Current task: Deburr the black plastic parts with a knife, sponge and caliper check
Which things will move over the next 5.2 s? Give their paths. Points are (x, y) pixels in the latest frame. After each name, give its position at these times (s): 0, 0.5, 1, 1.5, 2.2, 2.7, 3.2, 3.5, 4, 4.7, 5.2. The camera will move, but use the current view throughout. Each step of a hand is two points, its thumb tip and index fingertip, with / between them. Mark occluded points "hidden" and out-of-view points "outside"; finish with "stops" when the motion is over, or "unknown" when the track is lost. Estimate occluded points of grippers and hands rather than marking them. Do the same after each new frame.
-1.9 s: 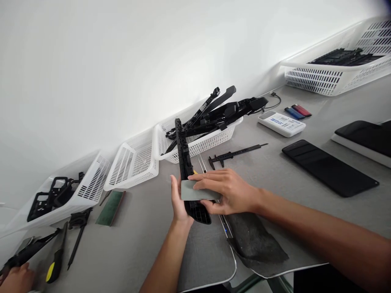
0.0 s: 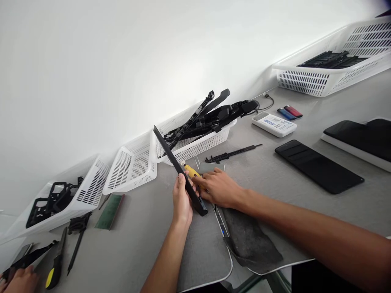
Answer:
long black plastic trim part: (180, 171) (176, 171) (179, 174) (170, 175) (179, 170) (180, 174) (182, 175) (183, 175) (185, 173) (182, 174) (181, 175)
yellow rotary polishing tool: (195, 176) (197, 169) (195, 159) (193, 182) (206, 177) (206, 167) (207, 154) (209, 147) (210, 140) (203, 168) (204, 169)
left hand: (183, 173)/(188, 173) (178, 173)/(184, 173) (185, 172)/(184, 179) (154, 173)/(170, 170) (177, 172)/(181, 168) (177, 171)/(186, 179) (180, 170)/(186, 183) (181, 170)/(185, 185) (184, 170)/(186, 185) (177, 176)/(182, 173) (176, 176)/(182, 177)
right hand: (200, 190)/(194, 182) (206, 174)/(198, 167) (207, 166)/(203, 168) (210, 184)/(197, 185) (222, 174)/(209, 180) (220, 167)/(212, 171) (220, 160)/(208, 158) (220, 154)/(207, 149) (223, 151)/(210, 142) (218, 171)/(200, 165) (217, 170)/(202, 168)

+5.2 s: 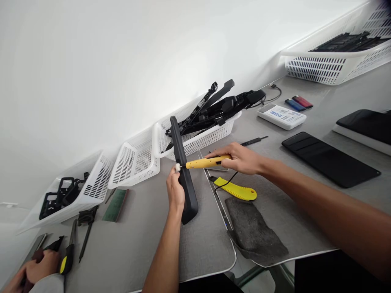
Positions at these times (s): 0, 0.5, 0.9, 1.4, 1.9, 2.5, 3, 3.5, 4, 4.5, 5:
long black plastic trim part: (184, 169) (184, 169) (188, 167) (189, 167) (190, 167) (192, 166) (188, 167) (174, 166) (181, 165) (173, 168) (179, 173)
yellow rotary polishing tool: (206, 163) (205, 153) (211, 139) (213, 132) (215, 131) (216, 127) (211, 136) (204, 161) (209, 169) (213, 175) (209, 150)
left hand: (179, 171)/(184, 171) (181, 165)/(184, 172) (189, 166)/(188, 177) (190, 166)/(189, 178) (189, 167)/(189, 178) (191, 168)/(191, 178) (186, 166)/(188, 175) (165, 166)/(176, 165) (170, 168)/(184, 168) (165, 170)/(175, 173) (174, 170)/(179, 181)
right hand: (220, 164)/(205, 162) (221, 157)/(206, 153) (224, 146)/(210, 139) (226, 143)/(213, 132) (227, 141)/(215, 128) (228, 139)/(217, 125) (224, 145)/(211, 135) (222, 164)/(205, 162) (228, 167)/(211, 170) (227, 171)/(214, 176) (215, 155)/(211, 153)

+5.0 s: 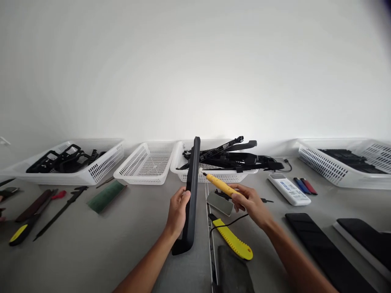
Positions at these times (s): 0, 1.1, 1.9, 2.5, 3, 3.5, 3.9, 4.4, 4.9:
long black plastic trim part: (192, 194) (199, 201) (242, 172) (249, 192) (259, 200) (261, 218) (224, 236) (223, 239) (232, 247)
yellow rotary polishing tool: (222, 186) hidden (184, 228) stops
dark gray abrasive cloth: (233, 271) (236, 274) (235, 214) (233, 204) (274, 197) (275, 192) (229, 222) (229, 212) (237, 190)
left hand: (190, 189)/(187, 201) (199, 197)/(202, 195) (237, 237)/(238, 230) (239, 252)/(235, 248) (242, 260)/(237, 254) (246, 266)/(221, 266) (232, 258)/(235, 258) (225, 228)/(234, 241) (244, 262)/(250, 236)
right hand: (229, 194)/(222, 190) (241, 265)/(245, 273) (234, 212)/(227, 215) (239, 201)/(237, 209) (260, 195)/(256, 218) (270, 191)/(256, 194) (226, 221)/(227, 241) (233, 211)/(236, 230) (235, 201)/(238, 181)

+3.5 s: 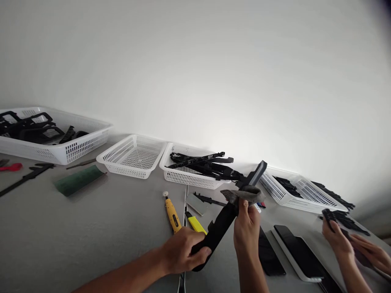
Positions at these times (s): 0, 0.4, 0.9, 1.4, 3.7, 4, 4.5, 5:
long black plastic trim part: (230, 214) (201, 225) (198, 230) (203, 237) (189, 225) (191, 215) (186, 219) (188, 204)
dark gray abrasive cloth: (243, 195) (208, 213) (206, 208) (215, 192) (218, 230) stops
left hand: (213, 250)/(192, 252) (206, 240)/(205, 246) (203, 219)/(206, 232) (213, 247)/(219, 230) (182, 192)/(183, 189) (193, 199)/(192, 192) (182, 190)/(190, 194) (192, 200)/(188, 198)
right hand: (240, 194)/(229, 198) (206, 213)/(201, 231) (211, 207)/(208, 225) (212, 201)/(217, 186) (189, 273)/(187, 261) (198, 247)/(195, 236) (212, 201)/(210, 199) (215, 202)/(215, 201)

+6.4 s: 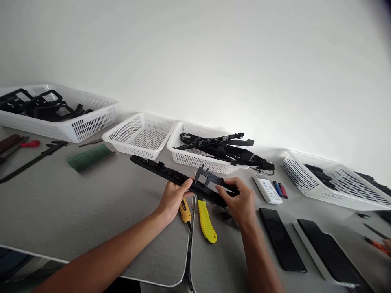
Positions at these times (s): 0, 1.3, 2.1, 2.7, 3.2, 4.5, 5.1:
long black plastic trim part: (183, 181) (183, 181) (173, 184) (180, 184) (194, 187) (210, 200) (210, 200)
black digital caliper: (216, 180) (217, 180) (213, 182) (231, 176) (218, 176) (212, 181) (218, 178)
left hand: (194, 179)/(194, 179) (194, 178)/(194, 179) (203, 189)/(199, 187) (192, 181)/(200, 176) (189, 175)/(189, 168) (197, 181)/(194, 181) (198, 181)/(194, 182)
right hand: (218, 184)/(223, 185) (220, 185)/(224, 187) (217, 188)/(219, 188) (231, 181)/(237, 182) (217, 183)/(222, 183) (215, 185)/(219, 188) (219, 184)/(225, 187)

